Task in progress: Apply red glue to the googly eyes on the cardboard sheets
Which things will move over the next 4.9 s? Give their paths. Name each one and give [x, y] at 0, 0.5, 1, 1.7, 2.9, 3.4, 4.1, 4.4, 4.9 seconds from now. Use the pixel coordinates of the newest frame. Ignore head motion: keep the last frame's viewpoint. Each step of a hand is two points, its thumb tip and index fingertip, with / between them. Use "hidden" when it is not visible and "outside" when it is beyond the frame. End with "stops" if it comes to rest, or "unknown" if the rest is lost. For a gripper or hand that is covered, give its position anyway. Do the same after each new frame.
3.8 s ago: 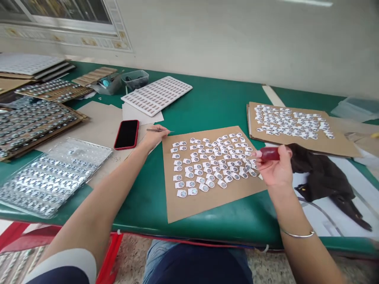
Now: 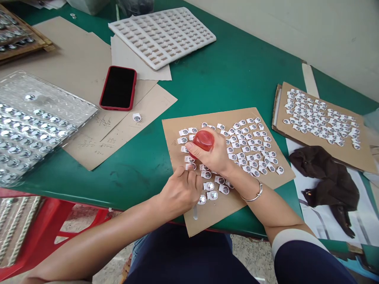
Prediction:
red glue squeeze bottle: [203, 142] [203, 142] [204, 141] [205, 140] [206, 138] [213, 147] [224, 155] [222, 155] [221, 156]
metal tweezers: [195, 194] [195, 194] [195, 193] [195, 193] [195, 192] [180, 159] [176, 163] stops
left hand: [196, 176]/[193, 184] [196, 174]/[192, 185] [196, 175]/[193, 185] [195, 175]/[193, 181] [195, 176]/[193, 184] [187, 161]/[188, 167] [184, 163]/[184, 168] stops
right hand: [185, 146]/[197, 142] [185, 145]/[198, 142] [187, 143]/[198, 141] [187, 143]/[199, 139] [187, 142]/[200, 139] [195, 151]/[205, 144] [209, 155]/[216, 150] [207, 155]/[214, 151] [205, 156]/[213, 152]

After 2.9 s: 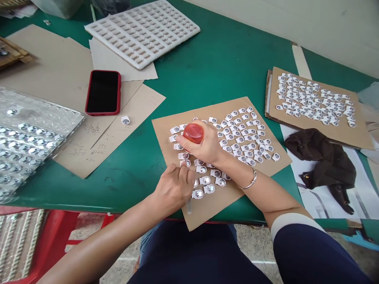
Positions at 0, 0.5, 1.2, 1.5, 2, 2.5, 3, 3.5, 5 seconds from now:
red glue squeeze bottle: [193, 134] [201, 143] [213, 149] [211, 149] [210, 150] [209, 154] [210, 147] [210, 144] [225, 135]
metal tweezers: [189, 189] [170, 158] [167, 162] [167, 164] [166, 164] [166, 164] [166, 163] [165, 163] [163, 160]
left hand: [188, 173]/[187, 181] [178, 159]/[179, 165] [175, 161]/[175, 166] [176, 161]/[175, 167] [177, 162]/[175, 166] [175, 162]/[176, 166] [176, 162]/[178, 166] [176, 162]/[178, 166] [176, 158]/[176, 161]
right hand: [174, 140]/[188, 135] [183, 148]/[194, 140] [198, 151]/[204, 145] [196, 151]/[203, 146] [195, 152]/[201, 147] [192, 156]/[200, 150] [198, 147]/[202, 146] [201, 139]/[204, 142] [220, 124]/[216, 129]

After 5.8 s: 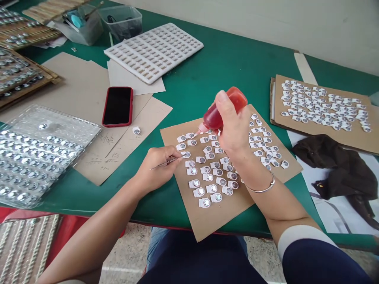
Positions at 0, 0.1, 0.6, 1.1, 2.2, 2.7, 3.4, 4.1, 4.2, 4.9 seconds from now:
red glue squeeze bottle: [224, 110] [224, 110] [225, 110] [217, 112] [189, 136] [189, 136] [190, 135] [192, 132] stops
metal tweezers: [167, 163] [167, 162] [168, 164] [175, 167] [191, 185] [191, 185] [191, 185] [191, 184] [191, 184] [186, 178]
left hand: [179, 159]/[179, 161] [180, 159]/[180, 161] [181, 160]/[180, 162] [183, 161]/[184, 166] [189, 171]/[190, 174] [190, 169]/[189, 176] [189, 168]/[189, 177] [190, 168]/[189, 176] [189, 168]/[188, 177] [187, 169]/[187, 175]
right hand: [223, 95]/[210, 108] [223, 94]/[210, 107] [221, 93]/[210, 105] [209, 97]/[207, 112] [173, 140]/[183, 136] [173, 140]/[183, 136] [175, 138]/[185, 135] [177, 133]/[188, 133] stops

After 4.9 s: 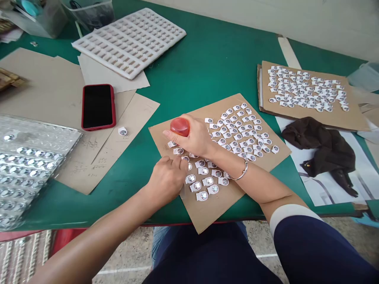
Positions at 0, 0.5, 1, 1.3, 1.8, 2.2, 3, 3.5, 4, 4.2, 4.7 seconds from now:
red glue squeeze bottle: [179, 128] [208, 139] [207, 142] [205, 142] [204, 143] [203, 145] [202, 148] stops
metal tweezers: [181, 175] [160, 157] [157, 158] [158, 158] [158, 159] [158, 159] [157, 157] stops
left hand: [180, 167]/[181, 173] [174, 155]/[173, 158] stops
right hand: [163, 133]/[178, 131] [194, 139]/[203, 122] [195, 142]/[200, 137] [194, 142]/[199, 137] [193, 143]/[198, 138] [192, 146]/[198, 141] [190, 149]/[196, 142] stops

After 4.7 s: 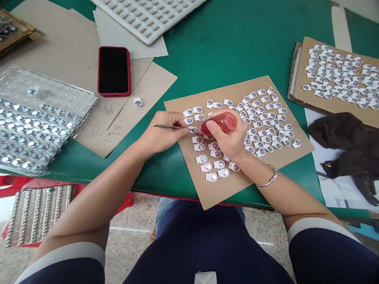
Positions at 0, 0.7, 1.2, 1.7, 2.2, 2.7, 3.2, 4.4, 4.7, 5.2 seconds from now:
red glue squeeze bottle: [219, 125] [277, 85] [279, 100] [286, 66] [281, 24] [258, 41] [262, 42] [254, 49] [235, 55] [196, 91]
metal tweezers: [170, 127] [138, 98] [148, 95] [150, 86] [157, 108] [166, 117] [160, 117] [167, 121] [174, 129] [191, 146]
left hand: [188, 131]/[186, 133] [166, 99]/[159, 102] [173, 95]/[166, 98] [178, 88]/[170, 89] [184, 106]/[179, 108] [182, 116]/[180, 119] [180, 117]/[179, 119] [181, 122]/[181, 124] [183, 124]/[183, 130] [188, 135]/[190, 141]
right hand: [208, 124]/[214, 118] [289, 62]/[268, 76] [288, 80]/[277, 86] [306, 31]/[278, 46] outside/[267, 18] outside/[244, 40] outside/[246, 39] [274, 10]/[238, 48] [239, 20]/[220, 56] [179, 91]/[190, 93]

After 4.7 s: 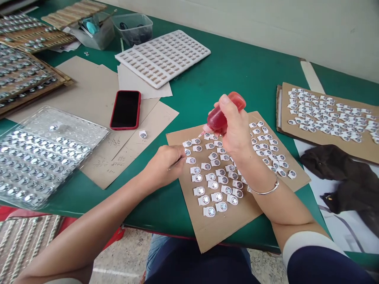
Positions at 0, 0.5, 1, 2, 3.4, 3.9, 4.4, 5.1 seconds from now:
red glue squeeze bottle: [225, 113] [196, 133] [194, 135] [194, 134] [196, 132] [198, 131] [197, 130] [209, 140]
metal tweezers: [175, 163] [190, 179] [192, 181] [192, 182] [192, 181] [189, 163] [174, 154] [168, 141]
left hand: [183, 158]/[183, 164] [188, 168]/[190, 173] [188, 168]/[190, 173] [188, 167]/[190, 173] [186, 168]/[189, 174] [185, 169]/[188, 172] [182, 156]/[182, 159] [184, 150]/[180, 150]
right hand: [225, 96]/[214, 110] [181, 134]/[191, 133] [180, 134]/[190, 136] [180, 135]/[189, 136] [183, 130]/[192, 134] [183, 130]/[193, 133] [181, 132]/[193, 133] [193, 147]/[201, 140]

